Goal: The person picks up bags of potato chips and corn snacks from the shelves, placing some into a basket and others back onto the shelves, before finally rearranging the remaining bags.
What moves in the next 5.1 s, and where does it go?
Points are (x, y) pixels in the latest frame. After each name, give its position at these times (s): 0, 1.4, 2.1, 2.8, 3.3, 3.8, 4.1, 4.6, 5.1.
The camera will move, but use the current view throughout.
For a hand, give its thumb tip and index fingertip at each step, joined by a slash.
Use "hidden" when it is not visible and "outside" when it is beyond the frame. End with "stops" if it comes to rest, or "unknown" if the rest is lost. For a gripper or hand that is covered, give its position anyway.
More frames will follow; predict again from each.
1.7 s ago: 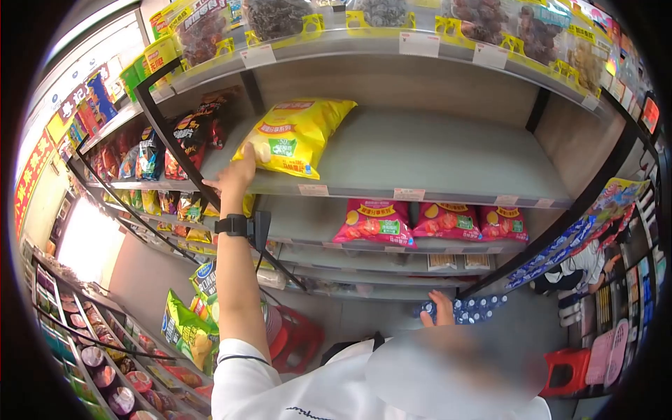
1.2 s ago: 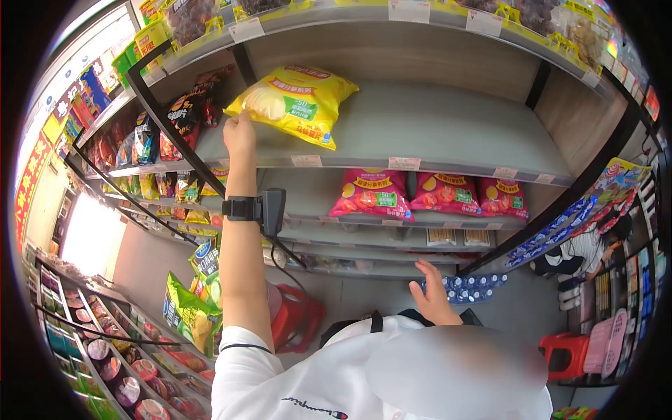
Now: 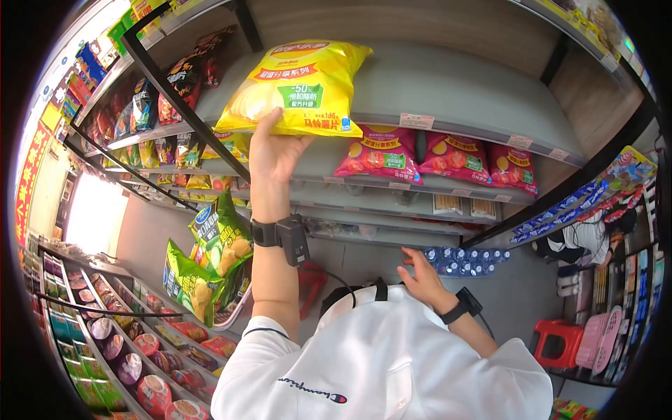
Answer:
yellow potato chip bag: (294, 90) (289, 145) (300, 149) (296, 144) (290, 145) stops
left hand: (279, 108)/(285, 95) (283, 148)/(290, 142) (325, 146)/(295, 127) (319, 149)/(291, 129) (239, 284)/(214, 277) (304, 353)/(288, 356) (293, 302)/(279, 301) (302, 310)/(286, 306) (204, 306)/(196, 311)
right hand: (400, 271)/(405, 249) (420, 237)/(428, 217) (409, 233)/(417, 213) (389, 175)/(392, 150) (367, 161)/(360, 140) (433, 155)/(441, 142) (470, 139)/(476, 135) (481, 141)/(488, 131) (385, 174)/(387, 160)

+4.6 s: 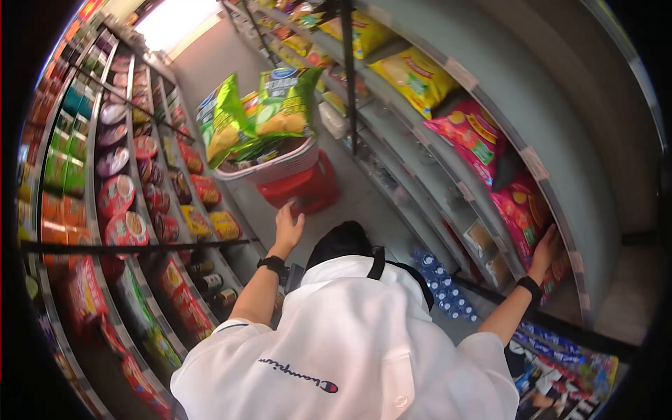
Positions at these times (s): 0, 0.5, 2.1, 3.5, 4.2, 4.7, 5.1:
green Copico cucumber chip bag: (286, 103) (286, 103) (277, 100) (615, 245) (619, 258) (622, 256) (619, 263)
green Copico cucumber chip bag: (225, 122) (223, 120) (225, 129) (512, 126) (603, 194) (608, 206) (603, 196)
left hand: (302, 215)/(291, 202) (222, 149)/(211, 148) (230, 129)/(239, 132) (478, 111)/(486, 116) (617, 181)/(591, 156) (597, 218)/(616, 165) (548, 287)/(585, 258)
right hand: (550, 226)/(561, 224) (473, 176)/(484, 167) (289, 130)/(305, 104) (615, 285)/(621, 284) (619, 310)/(626, 312) (619, 270)/(630, 267) (612, 293)/(623, 294)

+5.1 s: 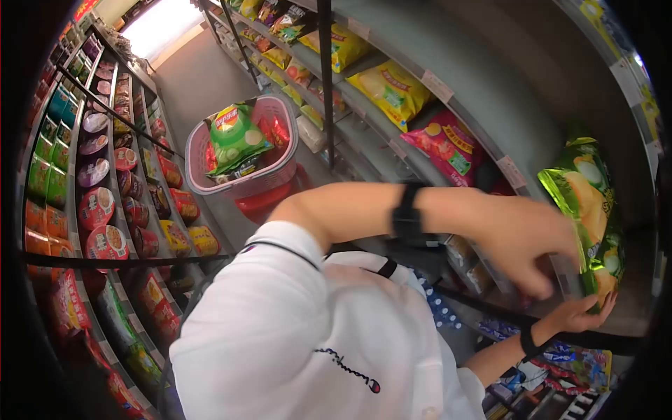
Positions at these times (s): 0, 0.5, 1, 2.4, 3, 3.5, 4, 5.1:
green Lay's cucumber chip bag: (235, 136) (232, 129) (232, 128) (548, 81) (533, 102) stops
green Lay's bag bunched with a dark snack bag: (242, 168) (242, 168) (242, 168) (242, 168) (242, 168) (242, 168) (242, 168) (211, 127)
left hand: (531, 294)/(567, 262) (226, 145)/(215, 142) (229, 150)/(229, 146) (533, 62)/(527, 62) (523, 84)/(513, 83) (328, 147)/(371, 113) (218, 150)/(219, 144) (186, 146)/(191, 120)
right hand: (598, 293)/(611, 292) (459, 212)/(486, 208) (342, 134)/(356, 111) (508, 285)/(529, 282) (519, 265)/(539, 259) (476, 212)/(497, 200) (321, 141)/(330, 117) (255, 143)/(283, 105)

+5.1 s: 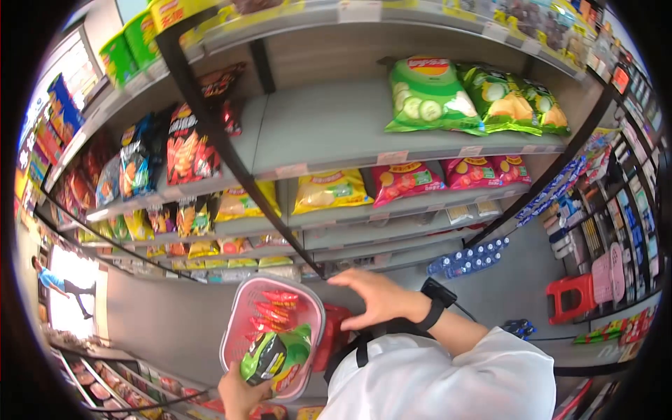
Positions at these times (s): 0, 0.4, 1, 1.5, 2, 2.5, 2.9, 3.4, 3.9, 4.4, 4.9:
green Lay's cucumber chip bag: (430, 97) (430, 97) (430, 97) (430, 95) (418, 91) (420, 86) (426, 85) (433, 93) (414, 97) (422, 101) (430, 98)
green Lay's bag bunched with a dark snack bag: (273, 355) (330, 310) (409, 177) (397, 89) (348, 80) (343, 95) (390, 68) (435, 45) (473, 47) stops
left hand: (272, 386)/(244, 367) (285, 356)/(260, 308) (352, 232)/(337, 210) (324, 89)/(331, 96) (295, 68)/(301, 79) (315, 110)/(280, 107) (372, 94)/(344, 77) (414, 83)/(411, 86) (387, 64)/(391, 73) (441, 82)/(417, 80) (448, 136)/(414, 81)
right hand: (348, 324)/(333, 283) (378, 318)/(345, 261) (426, 218)/(401, 190) (458, 96)/(470, 84) (438, 106)/(460, 83) (455, 90)/(457, 84) (472, 110)/(476, 87) (473, 124)/(485, 102) (472, 128)/(480, 110) (491, 109)/(507, 89) (493, 128)/(494, 99)

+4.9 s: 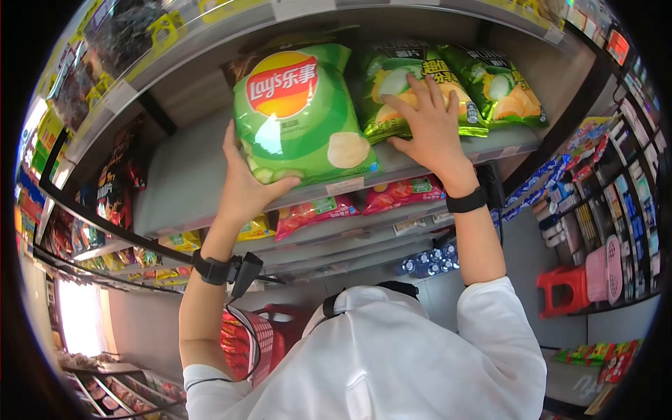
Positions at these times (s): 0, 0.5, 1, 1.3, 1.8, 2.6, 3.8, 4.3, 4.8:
green Copico cucumber chip bag: (502, 89) (502, 89) (502, 89) (502, 89) (502, 89) (502, 89) (515, 87) (534, 91) (532, 93)
green Copico cucumber chip bag: (418, 92) (408, 92) (417, 92) (422, 89) (442, 89) (448, 86) (444, 79) stops
left hand: (295, 179)/(234, 120) (292, 183)/(233, 129) (283, 174)/(237, 130) (281, 168)/(240, 135) (286, 171)/(244, 135) (427, 147)/(400, 86) (437, 150)/(400, 99) (432, 150)/(397, 100) (425, 148)/(396, 99)
right hand: (394, 140)/(386, 98) (413, 97)/(435, 66) (421, 72)/(432, 80) (437, 86)/(456, 67) (467, 128)/(490, 83) (473, 141)/(486, 93) (512, 95)/(549, 77) (526, 111)/(571, 114) (522, 116)/(564, 114)

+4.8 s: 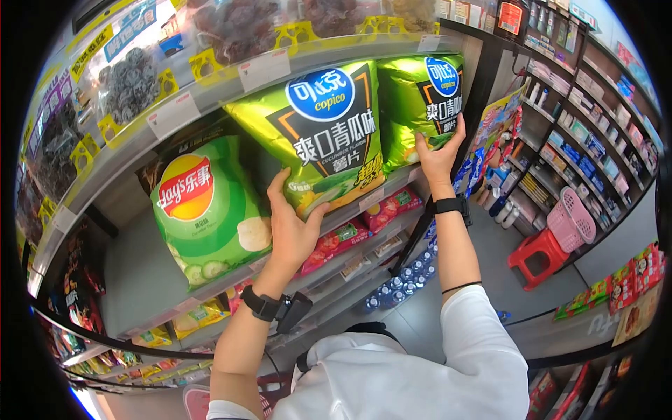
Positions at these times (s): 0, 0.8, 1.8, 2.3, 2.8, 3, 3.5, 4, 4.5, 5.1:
left hand: (324, 206)/(283, 171) (320, 208)/(288, 168) (317, 207)/(294, 169) (318, 205)/(305, 182) (318, 207)/(295, 177) (321, 216)/(288, 179) (316, 233)/(288, 199) (318, 219)/(288, 196) (334, 229)/(306, 208) (333, 229)/(309, 205)
right hand: (417, 135)/(459, 114) (419, 136)/(463, 118) (421, 124)/(449, 101) (372, 134)/(376, 107) (361, 144)/(375, 109) (364, 139)/(375, 108) (369, 138)/(374, 115) (379, 141)/(375, 122) stops

